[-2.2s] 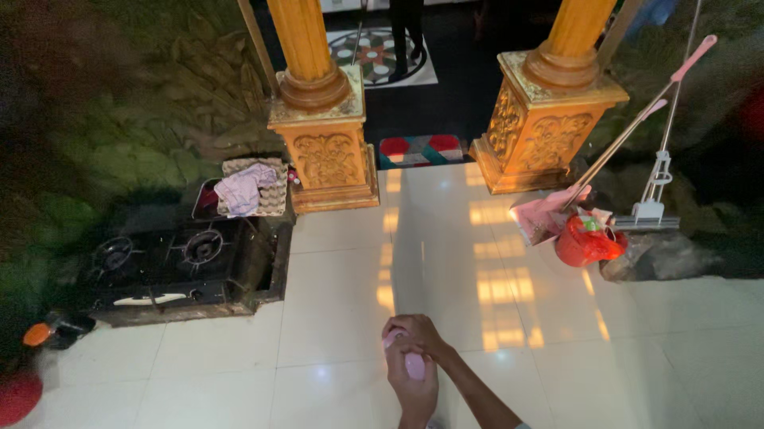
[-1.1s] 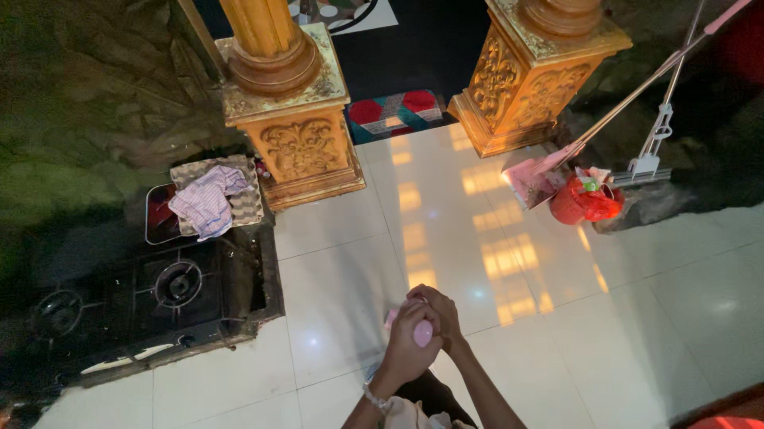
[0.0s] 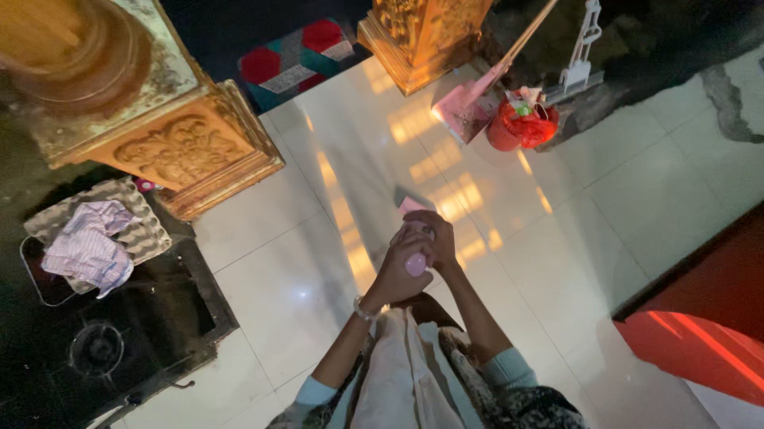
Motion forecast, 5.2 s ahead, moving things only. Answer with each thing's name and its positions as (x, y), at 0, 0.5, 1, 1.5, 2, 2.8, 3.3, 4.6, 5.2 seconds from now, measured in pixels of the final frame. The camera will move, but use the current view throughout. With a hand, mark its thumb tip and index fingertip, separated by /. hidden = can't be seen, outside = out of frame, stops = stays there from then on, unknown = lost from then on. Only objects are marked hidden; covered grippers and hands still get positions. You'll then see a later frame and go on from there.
pink stick vacuum cleaner: (414, 235) (427, 220) (336, 285) (260, 338) (247, 332) (318, 156) (366, 90) (313, 56) (376, 102)
left hand: (426, 271)/(423, 262) (429, 259)/(429, 250) (321, 342)/(309, 341) (263, 401)/(250, 404) (246, 394)/(229, 393) (291, 209)/(285, 197) (342, 136)/(340, 123) (275, 45)/(277, 32) (346, 98)/(350, 84)
right hand: (413, 232)/(410, 217) (413, 227)/(415, 213) (306, 318)/(308, 302) (242, 362)/(244, 349) (234, 342)/(236, 333) (298, 185)/(297, 172) (344, 112)/(348, 103) (291, 74)/(305, 59) (345, 115)/(364, 98)

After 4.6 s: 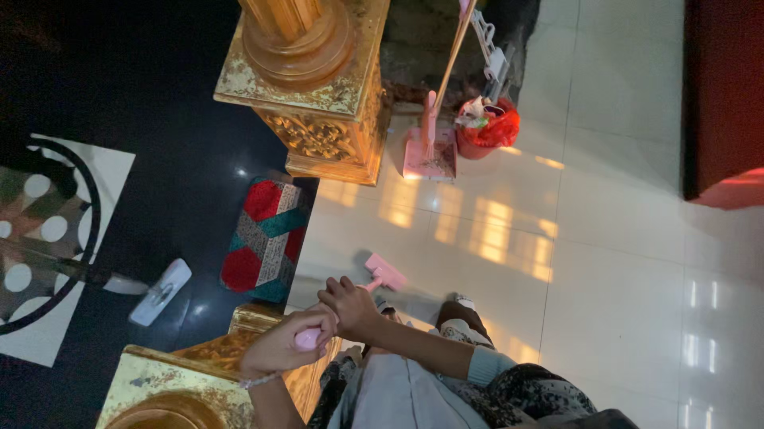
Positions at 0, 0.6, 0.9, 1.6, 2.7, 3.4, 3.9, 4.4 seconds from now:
pink stick vacuum cleaner: (341, 306) (435, 297) (478, 291) (537, 361) outside (741, 325) (729, 233) (697, 148)
left hand: (323, 355)/(315, 343) (432, 344)/(424, 330) (484, 353)/(475, 341) (560, 414)/(552, 406) outside outside outside/(754, 230) (737, 168)/(733, 148)
right hand: (325, 325)/(325, 300) (406, 319)/(409, 289) (449, 309)/(451, 291) (523, 385)/(517, 365) outside (727, 316)/(720, 305) (720, 240)/(713, 227) (707, 146)/(699, 134)

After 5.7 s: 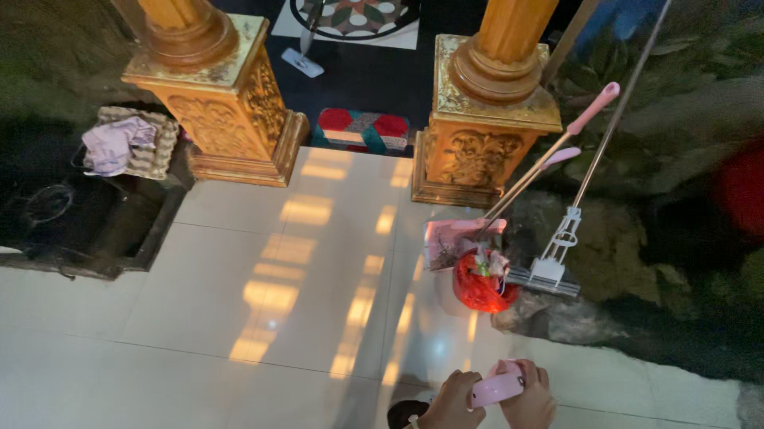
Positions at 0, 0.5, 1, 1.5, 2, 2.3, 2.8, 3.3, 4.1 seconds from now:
pink stick vacuum cleaner: (501, 383) (331, 412) outside (213, 408) (305, 291) (316, 246) (257, 256) (130, 333) outside
left hand: (479, 408)/(481, 386) outside/(302, 416) outside outside (307, 347)/(301, 325) (306, 293)/(305, 278) (206, 310)/(211, 294) (73, 379)/(86, 349) outside
right hand: (499, 375)/(517, 362) (330, 391)/(348, 381) outside/(224, 419) (192, 422)/(195, 418) (311, 285)/(319, 271) (331, 246)/(337, 233) (263, 263)/(281, 248) (163, 341)/(177, 322) outside

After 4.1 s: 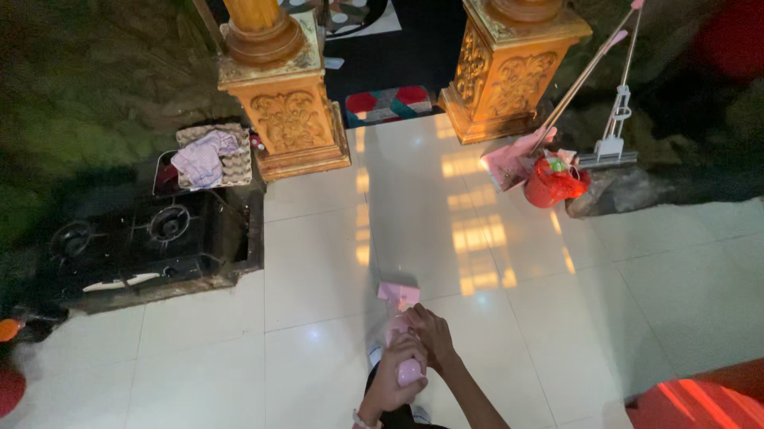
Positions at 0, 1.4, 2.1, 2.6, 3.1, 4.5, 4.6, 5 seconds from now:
pink stick vacuum cleaner: (402, 332) outside outside (434, 416) (406, 365) (327, 183) (323, 168) (316, 130)
left hand: (424, 387)/(417, 375) outside outside outside (454, 420)/(448, 413) (347, 188)/(341, 185) (345, 171)/(338, 169) (332, 138)/(327, 136)
right hand: (408, 336)/(410, 325) outside (455, 424)/(454, 412) (440, 412)/(437, 398) (419, 366)/(410, 348) (332, 188)/(329, 180) (322, 174)/(325, 166) (309, 137)/(315, 131)

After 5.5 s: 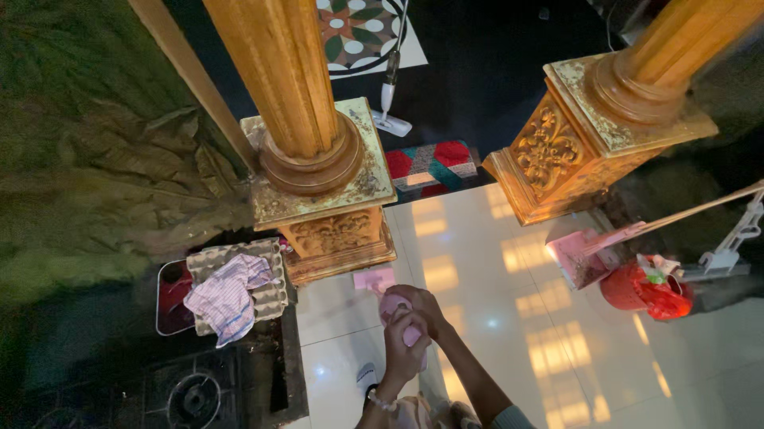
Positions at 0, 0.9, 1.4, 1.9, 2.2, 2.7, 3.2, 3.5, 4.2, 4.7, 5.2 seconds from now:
pink stick vacuum cleaner: (395, 309) (407, 361) outside outside outside outside outside outside outside (314, 374) (323, 389)
left hand: (427, 339)/(419, 334) (444, 409)/(438, 405) outside outside outside outside outside outside outside (328, 408)/(331, 404) (335, 427)/(337, 423)
right hand: (390, 315)/(388, 293) (407, 361)/(403, 339) outside outside outside outside outside outside outside (322, 377)/(313, 352) (331, 390)/(322, 369)

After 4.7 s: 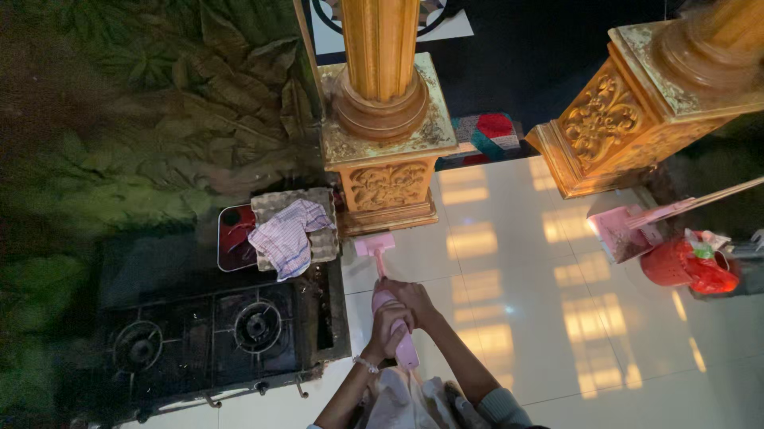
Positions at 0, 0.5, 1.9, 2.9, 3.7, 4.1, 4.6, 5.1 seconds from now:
pink stick vacuum cleaner: (386, 304) (396, 316) outside outside outside (558, 407) (528, 323) (514, 296)
left hand: (408, 327)/(406, 328) (419, 341)/(415, 342) outside outside outside outside (562, 346)/(563, 342) (541, 310)/(540, 305)
right hand: (388, 312)/(380, 288) (397, 323)/(388, 304) outside outside outside (527, 392)/(540, 368) (514, 329)/(528, 305) (506, 304)/(520, 289)

